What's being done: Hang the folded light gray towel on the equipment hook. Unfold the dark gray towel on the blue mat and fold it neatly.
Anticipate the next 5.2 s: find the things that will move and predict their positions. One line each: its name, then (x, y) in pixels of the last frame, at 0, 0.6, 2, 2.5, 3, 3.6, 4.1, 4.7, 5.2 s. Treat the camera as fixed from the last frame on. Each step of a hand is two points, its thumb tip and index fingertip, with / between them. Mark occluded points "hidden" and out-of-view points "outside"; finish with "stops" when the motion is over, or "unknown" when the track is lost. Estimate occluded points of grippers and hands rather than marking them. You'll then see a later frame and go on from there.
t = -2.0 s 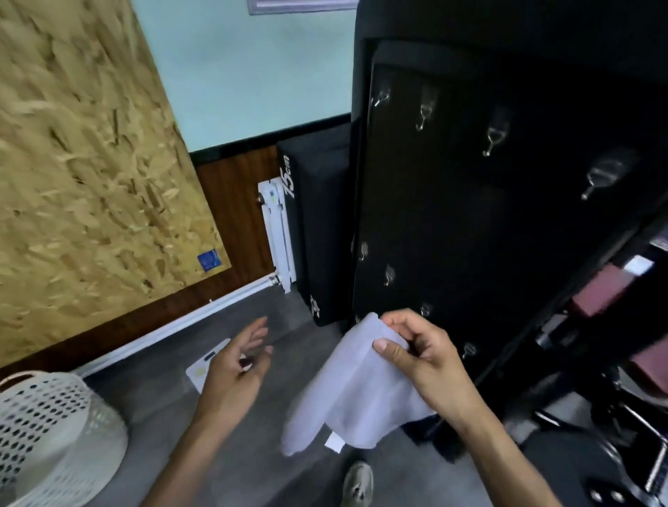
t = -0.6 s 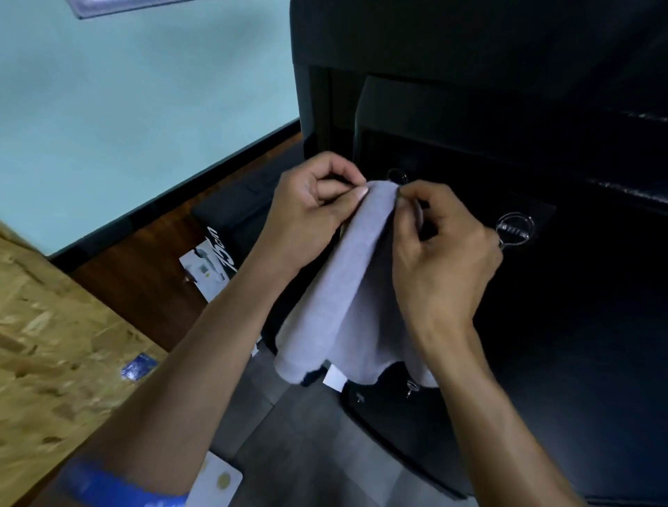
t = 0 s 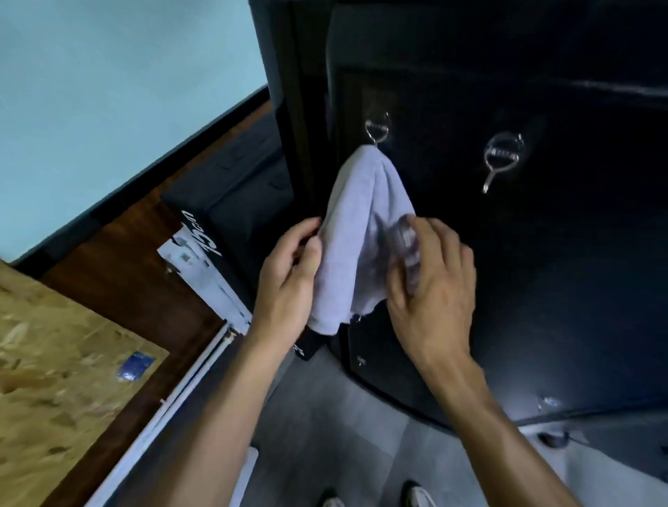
small light gray towel: (362, 240) (389, 301) stops
left hand: (316, 242)/(323, 221) outside unknown
right hand: (398, 262)/(414, 218) outside unknown

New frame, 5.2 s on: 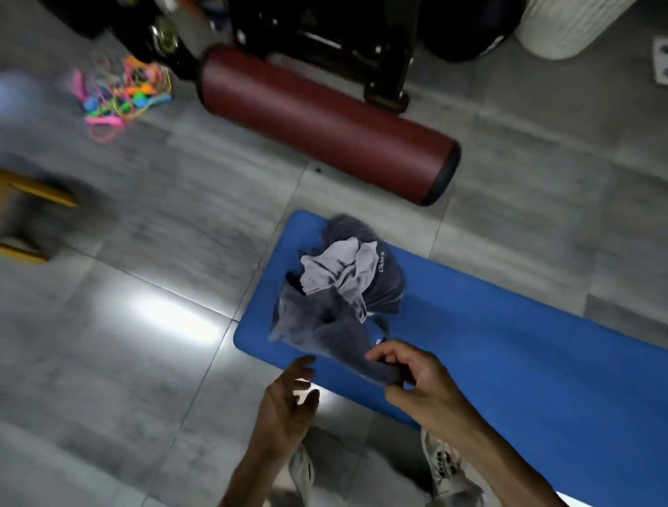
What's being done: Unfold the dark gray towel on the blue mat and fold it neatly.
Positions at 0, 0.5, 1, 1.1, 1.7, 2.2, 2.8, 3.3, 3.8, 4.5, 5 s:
dark gray towel with white logo: (329, 329) (544, 361) outside outside outside outside outside outside outside outside outside
left hand: (317, 398)/(320, 363) outside unknown

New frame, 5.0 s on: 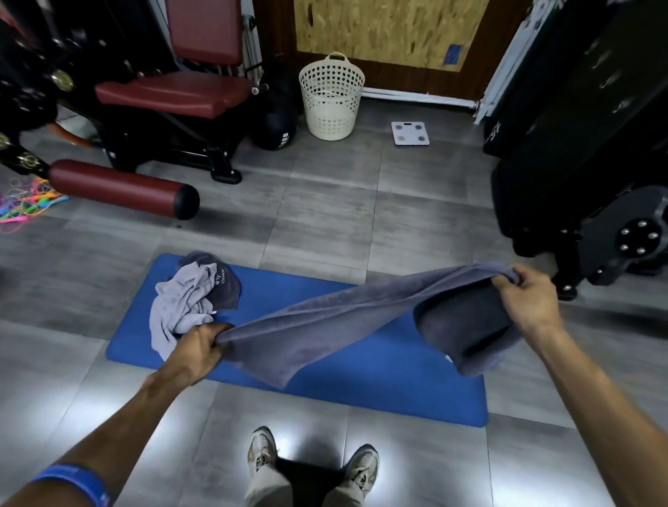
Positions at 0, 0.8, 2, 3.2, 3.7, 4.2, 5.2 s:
dark gray towel with white logo: (376, 312) (401, 345) (369, 376) (353, 321) (342, 344) (342, 348) (351, 348)
left hand: (221, 343)/(227, 346) (359, 343)/(337, 336) (269, 361)/(252, 355) (295, 342)/(296, 344) unknown
right hand: (497, 280)/(499, 286) (435, 262)/(429, 265) (505, 394)/(503, 391) (408, 364)/(406, 360) (399, 392)/(397, 389) (406, 383)/(410, 367) (435, 395)/(441, 394)

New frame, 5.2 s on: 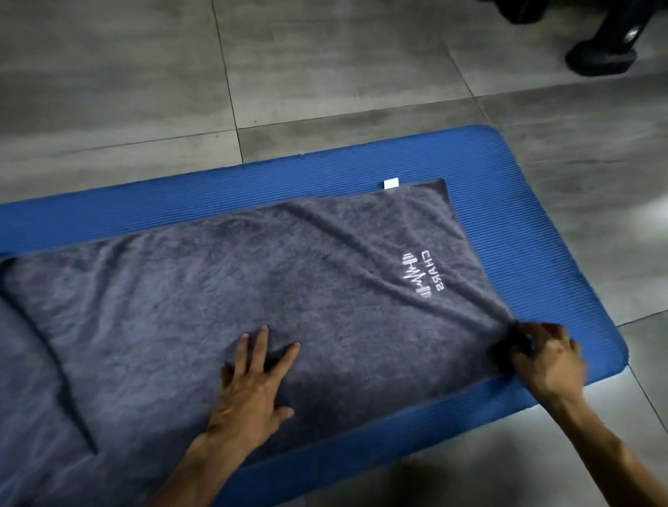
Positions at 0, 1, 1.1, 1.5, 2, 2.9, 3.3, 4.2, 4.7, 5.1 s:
dark gray towel with white logo: (256, 329) (248, 331) (260, 330) (236, 334) (134, 389) (137, 383) (146, 380) (246, 346) (288, 331) (301, 331)
left hand: (295, 403)/(294, 336) (282, 423)/(294, 346) (287, 409)/(289, 347) (29, 480)/(22, 459) outside outside outside (189, 479)/(194, 428) (277, 465)/(281, 418) (266, 425)/(271, 406)
right hand: (510, 349)/(516, 337) (470, 378)/(486, 353) (456, 377)/(473, 355) (168, 387)/(172, 368) outside outside outside (172, 264)/(180, 272) (201, 251)/(206, 226) (225, 263)/(228, 246)

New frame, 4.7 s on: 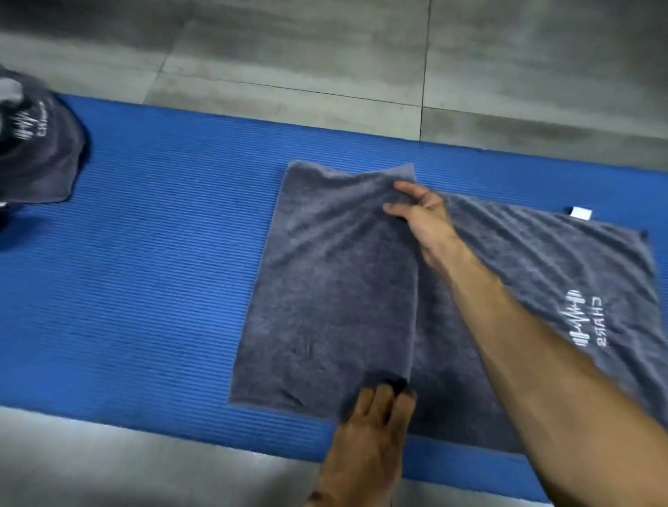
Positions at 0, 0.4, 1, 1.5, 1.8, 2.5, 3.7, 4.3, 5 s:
dark gray towel with white logo: (433, 314) (443, 320) (395, 293) (340, 300) (331, 309) (331, 309) (357, 308) (396, 313) (394, 310)
left hand: (397, 434)/(412, 392) (397, 392)/(401, 376) (241, 390)/(240, 392) (174, 382)/(170, 370) (313, 408)/(296, 381) (320, 418)/(300, 405) (364, 441)/(368, 418) (542, 500)/(548, 481) (394, 313)/(400, 295)
right hand: (379, 206)/(389, 185) (392, 225)/(397, 211) (257, 223)/(274, 222) (284, 306)/(279, 285) (451, 429)/(450, 397) (462, 313)/(469, 285) (379, 194)/(369, 170) (519, 214)/(498, 187) (447, 284)/(449, 262)

